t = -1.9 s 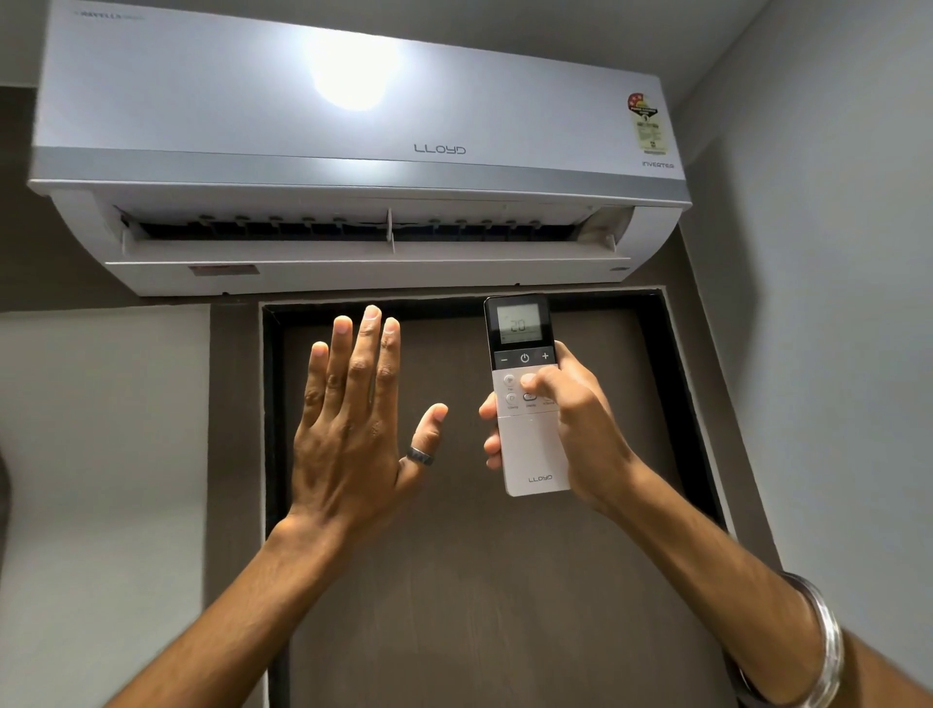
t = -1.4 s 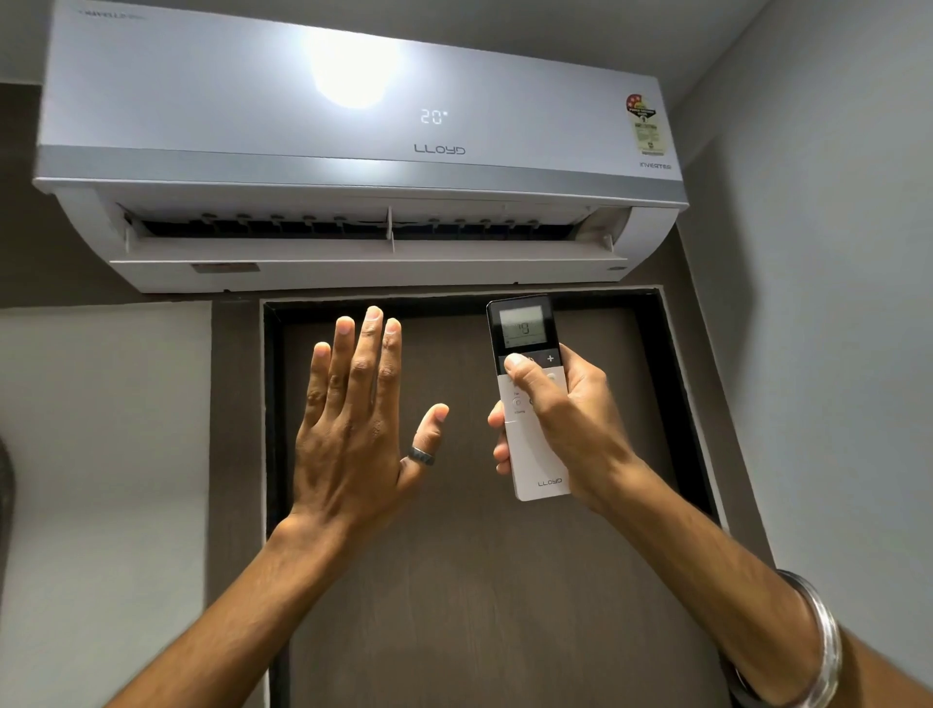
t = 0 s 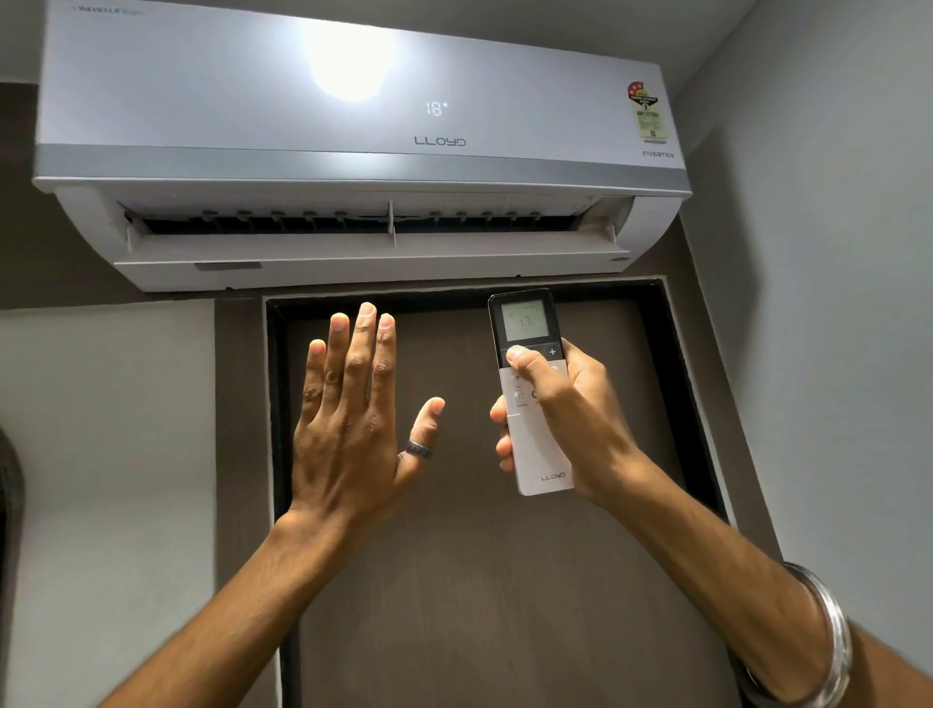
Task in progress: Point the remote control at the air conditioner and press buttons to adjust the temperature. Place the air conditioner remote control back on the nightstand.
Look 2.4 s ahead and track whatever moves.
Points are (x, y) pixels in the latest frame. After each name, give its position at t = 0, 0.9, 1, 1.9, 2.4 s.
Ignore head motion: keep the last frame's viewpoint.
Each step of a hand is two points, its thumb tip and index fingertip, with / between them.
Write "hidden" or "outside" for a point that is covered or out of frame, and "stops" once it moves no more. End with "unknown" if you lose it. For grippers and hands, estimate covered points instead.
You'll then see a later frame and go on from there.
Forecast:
white air conditioner remote control: (534, 393) (545, 395) (552, 410) outside outside
left hand: (431, 393)/(376, 318) (440, 400)/(386, 329) (447, 411)/(390, 339) outside outside
right hand: (512, 347)/(516, 355) (515, 360)/(527, 362) (504, 388)/(533, 378) outside outside

